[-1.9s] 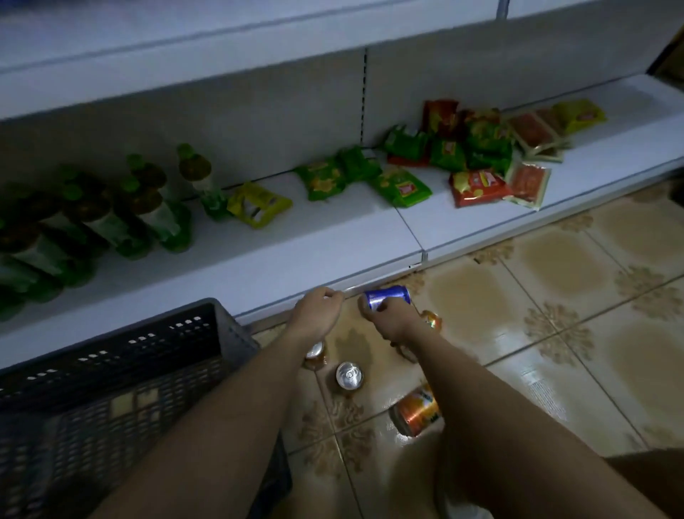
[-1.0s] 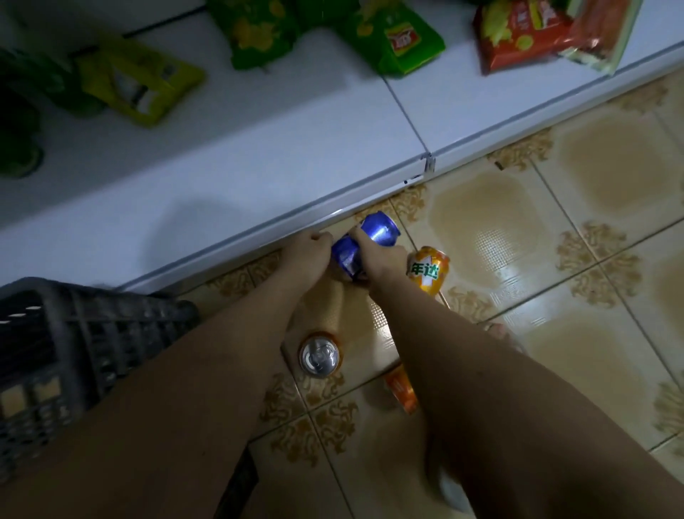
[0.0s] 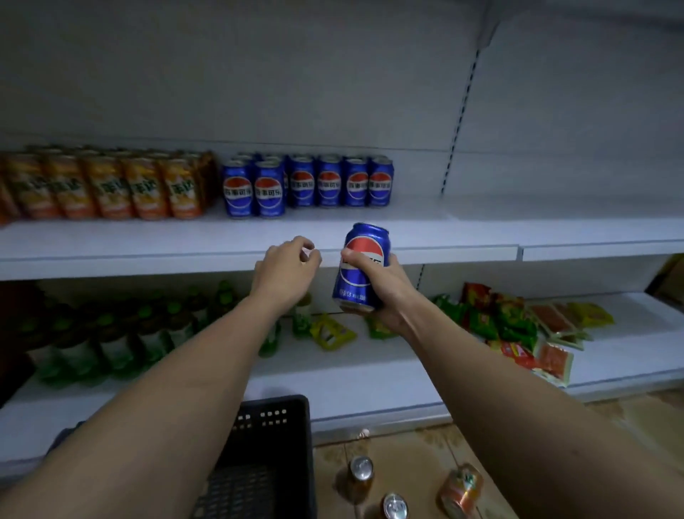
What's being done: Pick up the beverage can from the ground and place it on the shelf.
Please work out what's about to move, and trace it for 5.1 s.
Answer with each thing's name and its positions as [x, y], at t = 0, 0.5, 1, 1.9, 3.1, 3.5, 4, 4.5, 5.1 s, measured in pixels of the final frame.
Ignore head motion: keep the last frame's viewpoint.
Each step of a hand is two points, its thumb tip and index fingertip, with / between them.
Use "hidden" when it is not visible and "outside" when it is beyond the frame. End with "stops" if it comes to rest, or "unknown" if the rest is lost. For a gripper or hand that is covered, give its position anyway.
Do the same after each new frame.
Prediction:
blue Pepsi can: [361, 268] [321, 210] [301, 193] stops
orange Mirinda can: [393, 507] [393, 507] [393, 507] [393, 507] [393, 507] [391, 514] [394, 492] [234, 421] outside
left hand: [316, 248]/[313, 246] [299, 234]/[286, 228] [293, 234]/[289, 224] [287, 246]/[280, 239] [381, 500]/[382, 516] [377, 497]/[379, 506] [363, 463]/[363, 465] [204, 358]/[219, 360] outside
right hand: [337, 256]/[356, 254] [304, 201]/[329, 197] [290, 192]/[314, 182] [315, 239]/[324, 242] outside/[394, 485] outside/[390, 498] [387, 486]/[411, 462] [254, 380]/[235, 385] outside/[25, 220]

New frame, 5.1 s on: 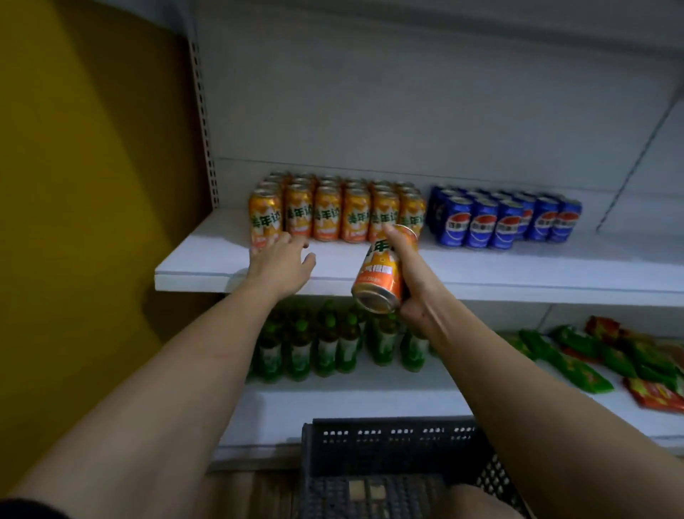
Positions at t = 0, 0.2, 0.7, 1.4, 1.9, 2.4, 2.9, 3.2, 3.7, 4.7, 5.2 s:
orange Mirinda can: [384, 270] [346, 237] [300, 223] stops
orange Mirinda can: outside outside outside outside outside outside outside outside outside [496, 325] [382, 231]
left hand: [313, 251]/[305, 242] [296, 260]/[286, 253] [305, 272]/[284, 256] [317, 281]/[283, 257] [485, 333]/[462, 336] [634, 506]/outside outside outside outside [429, 313]/[408, 300] [345, 268]/[324, 264]
right hand: [378, 228]/[381, 253] [332, 213]/[355, 217] [290, 216]/[310, 205] [350, 256]/[352, 252] [497, 374]/[493, 375] outside outside outside outside [507, 300]/[488, 301] [380, 217]/[392, 203]

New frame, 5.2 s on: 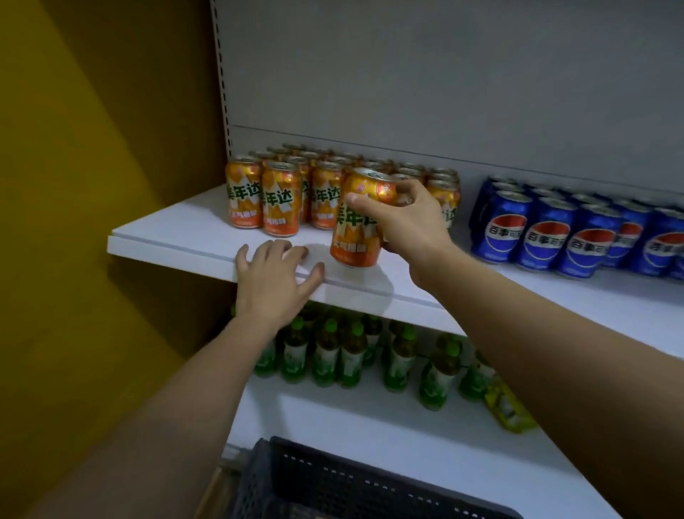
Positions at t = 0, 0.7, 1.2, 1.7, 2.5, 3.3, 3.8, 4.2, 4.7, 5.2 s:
orange Mirinda can: [361, 217] [320, 204] stops
orange Mirinda can: outside outside outside outside hidden outside outside [524, 254] [375, 226] [358, 212]
left hand: [317, 261]/[302, 253] [310, 261]/[302, 257] [339, 279]/[322, 278] [567, 486]/outside outside outside [519, 336]/[499, 308] [396, 282]/[377, 264] [365, 277]/[358, 277] [364, 277]/[362, 275]
right hand: [352, 194]/[388, 181] [312, 194]/[334, 181] [371, 272]/[378, 284] outside outside outside outside [516, 224]/[543, 192] [371, 204]/[398, 190] [359, 212]/[387, 192]

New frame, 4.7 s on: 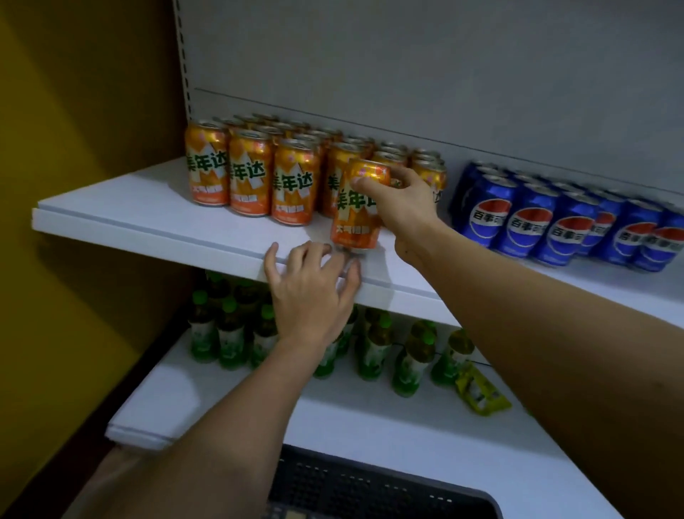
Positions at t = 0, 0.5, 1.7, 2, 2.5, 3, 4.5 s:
orange Mirinda can: [360, 204] [340, 190] hidden hidden hidden [339, 193] [339, 193]
orange Mirinda can: outside outside outside outside outside outside [389, 199]
left hand: [347, 262]/[339, 262] [346, 262]/[343, 260] outside outside outside [644, 438]/[636, 410] [396, 272]/[372, 245]
right hand: [355, 181]/[383, 168] [341, 190]/[371, 170] outside outside outside outside [363, 204]/[395, 197]

